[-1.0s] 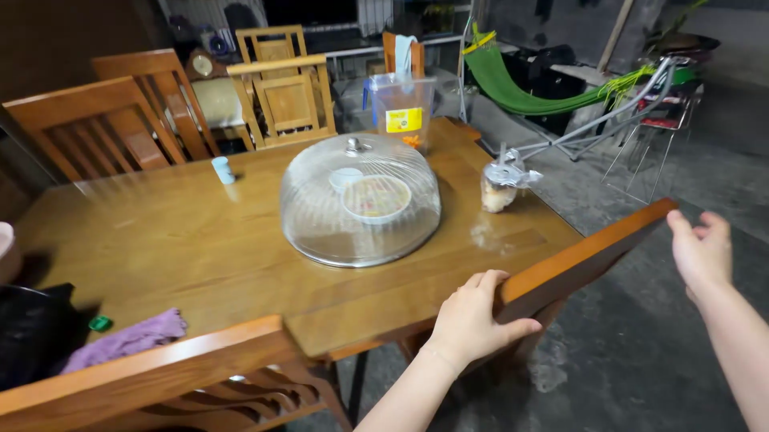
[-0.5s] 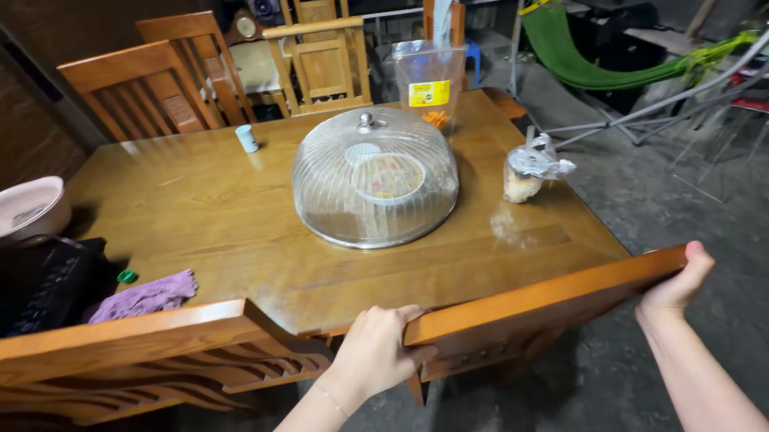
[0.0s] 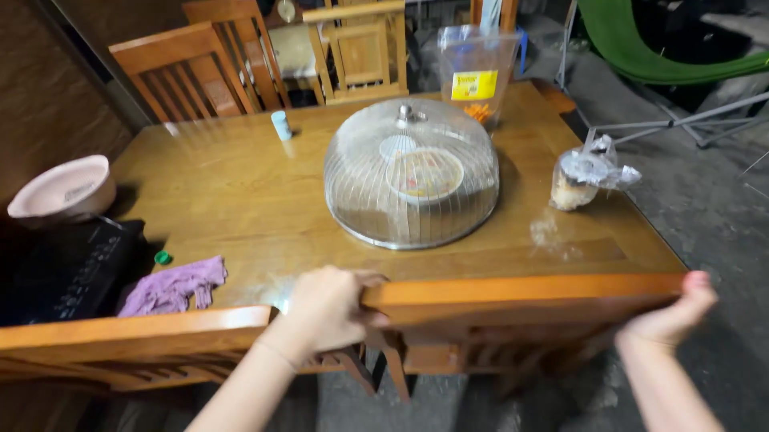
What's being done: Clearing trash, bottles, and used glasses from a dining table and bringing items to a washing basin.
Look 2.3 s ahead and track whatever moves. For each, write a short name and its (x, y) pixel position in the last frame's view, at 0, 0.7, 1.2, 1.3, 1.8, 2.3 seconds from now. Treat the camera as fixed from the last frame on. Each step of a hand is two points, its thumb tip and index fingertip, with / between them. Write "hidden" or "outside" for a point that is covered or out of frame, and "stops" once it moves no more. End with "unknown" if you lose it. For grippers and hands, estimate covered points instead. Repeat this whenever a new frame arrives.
wooden dining chair: (523, 322) (467, 306) (460, 307) (460, 307) hidden hidden
left hand: (388, 328)/(389, 285) (344, 320)/(330, 282) (236, 317)/(205, 283) (207, 293)/(183, 265) (348, 146)/(350, 135) (677, 102)/(677, 84)
right hand: (703, 287)/(685, 280) (622, 261)/(603, 247) (550, 182)/(544, 166) (477, 179)/(466, 171) (482, 188)/(474, 183) outside

